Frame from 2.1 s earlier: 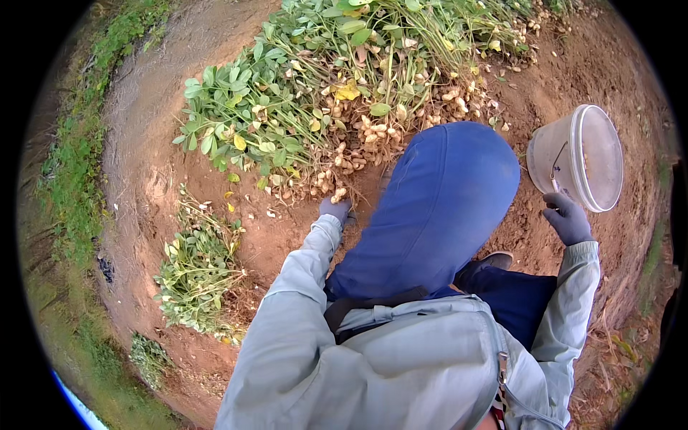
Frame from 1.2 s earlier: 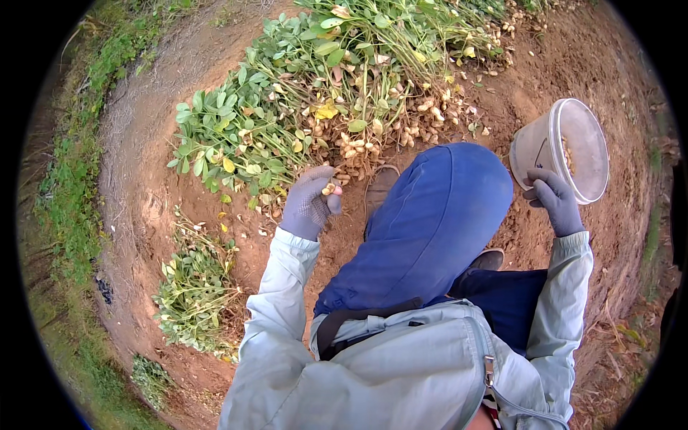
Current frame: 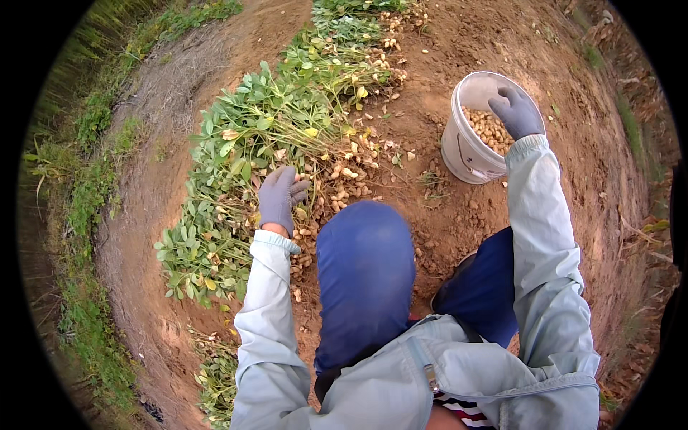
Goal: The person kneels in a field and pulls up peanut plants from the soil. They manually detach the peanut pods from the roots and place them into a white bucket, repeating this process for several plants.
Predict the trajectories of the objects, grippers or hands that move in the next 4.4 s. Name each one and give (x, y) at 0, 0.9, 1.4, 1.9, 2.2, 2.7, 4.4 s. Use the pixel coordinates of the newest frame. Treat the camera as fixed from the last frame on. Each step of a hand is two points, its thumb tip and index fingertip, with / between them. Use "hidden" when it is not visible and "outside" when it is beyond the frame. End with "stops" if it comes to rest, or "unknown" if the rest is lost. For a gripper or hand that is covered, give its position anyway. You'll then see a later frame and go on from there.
leafy peanut plant with pods: (288, 135) (308, 84) (338, 71) (321, 84) (315, 77) (343, 75) (333, 95)
left hand: (292, 166)/(291, 164) (312, 94)/(314, 94) (363, 82)/(360, 85) (341, 88)/(338, 92) (327, 85)/(324, 89) (355, 82)/(364, 93) (378, 89)/(379, 85)
right hand: (493, 92)/(498, 85) (429, 111)/(430, 97) (429, 116)/(427, 111) (433, 107)/(433, 104) (479, 96)/(487, 88) (436, 83)/(428, 66) (412, 124)/(409, 119)

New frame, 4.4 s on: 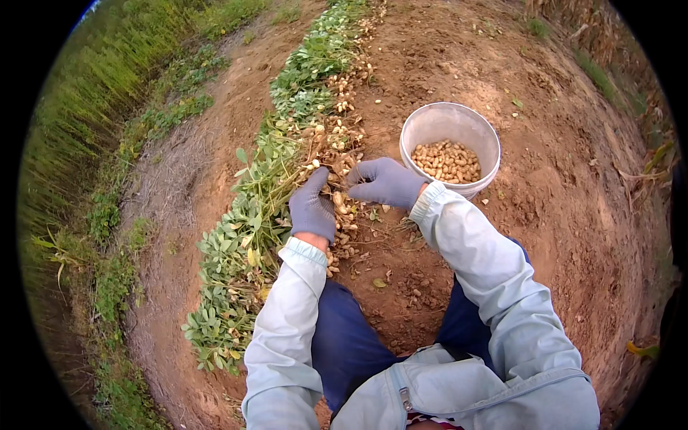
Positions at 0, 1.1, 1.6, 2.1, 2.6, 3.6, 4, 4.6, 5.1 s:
leafy peanut plant with pods: (288, 185) (293, 188) (294, 187) (307, 178) (302, 179) (307, 177) (309, 177) (307, 177) (316, 173)
left hand: (320, 170)/(323, 165) (334, 168)/(333, 172) (318, 172)/(319, 168) (344, 179)/(340, 183) (340, 177)/(333, 184) (319, 171)/(324, 169) (315, 170)/(322, 170) (310, 166)/(316, 165) (324, 165)/(329, 169)
right hand: (353, 192)/(354, 187) (349, 182)/(363, 167) (356, 170)/(352, 169) (350, 164)/(354, 166) (360, 180)/(360, 174) (421, 136)/(421, 131) (356, 179)/(359, 178) (358, 180)/(356, 177) (337, 182)/(344, 176)

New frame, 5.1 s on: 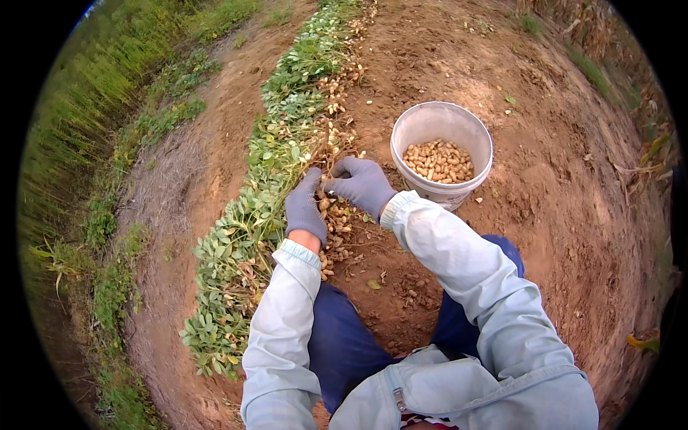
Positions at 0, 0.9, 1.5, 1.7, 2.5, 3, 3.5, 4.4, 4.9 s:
left hand: (314, 169)/(319, 173) (298, 167)/(310, 165) (288, 165)/(307, 162) (296, 168)/(313, 163) (280, 169)/(293, 173) (278, 171)/(292, 178) (278, 171)/(290, 182) (275, 174)/(288, 183) (272, 175)/(285, 182)
right hand: (327, 185)/(334, 179) (321, 199)/(324, 198) (331, 185)/(327, 194) (325, 185)/(329, 189) (377, 164)/(382, 156) (329, 189)/(327, 188) (330, 197)/(328, 189) (321, 210)/(320, 204) (334, 208)/(331, 205)

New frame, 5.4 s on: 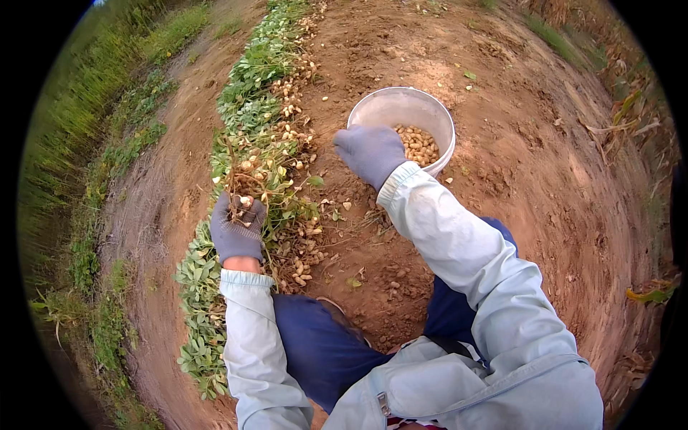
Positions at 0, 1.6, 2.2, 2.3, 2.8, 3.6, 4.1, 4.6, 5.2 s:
leafy peanut plant with pods: (256, 188) (287, 206) (280, 214) (275, 214) (278, 214) (260, 228) (257, 230) (252, 232) (272, 230)
left hand: (224, 192)/(235, 202) (298, 207)/(281, 188) (280, 210)/(270, 195) (271, 205)/(261, 194) (276, 200)/(263, 192) (231, 208)/(228, 201) (224, 213)/(224, 200) (192, 223)/(199, 209) (226, 207)/(231, 195)
right hand: (352, 149)/(349, 145) (305, 195)/(300, 177) (303, 182)/(300, 178) (293, 198)/(297, 189) (292, 203)/(291, 199) (281, 210)/(270, 196) (274, 215)/(266, 204) (266, 222)/(253, 208) (275, 202)/(274, 198)

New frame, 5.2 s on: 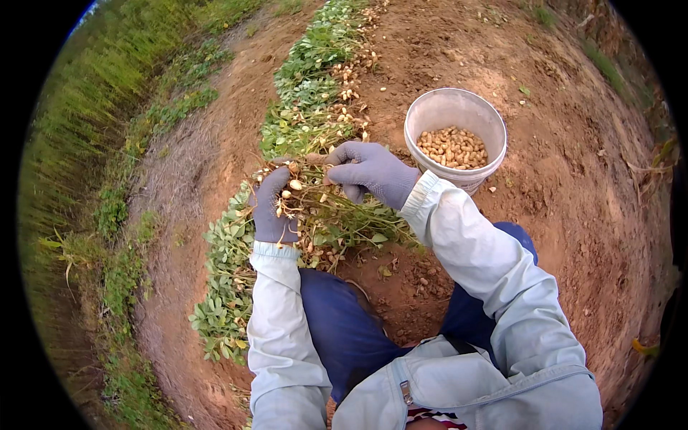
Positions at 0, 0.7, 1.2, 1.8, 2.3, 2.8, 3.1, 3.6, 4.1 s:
left hand: (279, 172)/(285, 162) (314, 172)/(308, 162) (334, 177)/(332, 165) (339, 180)/(337, 172) (344, 181)/(342, 176) (336, 179)/(335, 169) (335, 180)/(335, 171) (335, 184)/(336, 178) (338, 188)/(334, 175)
right hand: (330, 174)/(328, 171) (331, 176)/(326, 161) (335, 167)/(329, 163) (335, 161)/(333, 166) (339, 159)/(335, 168) (336, 152)/(332, 157) (335, 160)/(335, 161) (343, 162)/(340, 170) (345, 156)/(339, 167)

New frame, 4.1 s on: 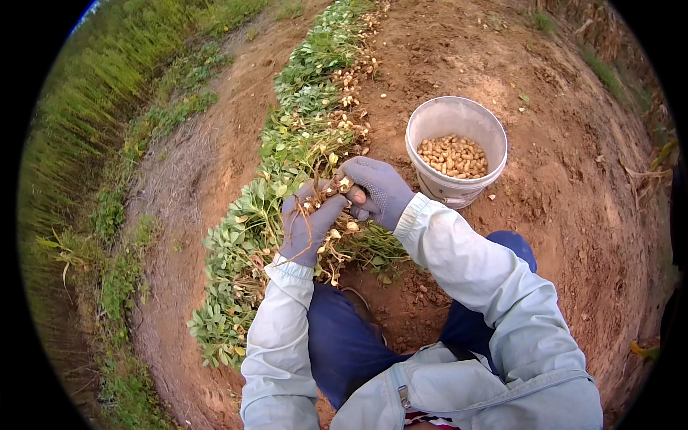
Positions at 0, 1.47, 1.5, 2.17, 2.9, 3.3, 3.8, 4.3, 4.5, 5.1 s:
leafy peanut plant with pods: (331, 213) (323, 214) (321, 214) (156, 265) (166, 381) (183, 371) outside (245, 427) stops
bushy peanut plant with pod cluster: (238, 315) (238, 315) (238, 315) (238, 315) (238, 315) (238, 315) (238, 315) (238, 315) (245, 341) (177, 315)
left hand: (340, 199)/(336, 185) (268, 179)/(276, 180) (266, 179)/(275, 180) (124, 332)/(126, 322) (224, 342)/(212, 339) (199, 364)/(180, 358) outside/(307, 421) (291, 338)/(293, 350) (280, 326)/(288, 330) (213, 303)/(218, 295)
right hand: (348, 166)/(341, 177) (409, 134)/(408, 117) (417, 131)/(417, 114) (407, 157)/(406, 151) (394, 194)/(391, 188) (390, 196)/(386, 189) (397, 199)/(392, 193) (400, 204)/(396, 198) (404, 202)/(401, 196) (395, 208)/(391, 200)

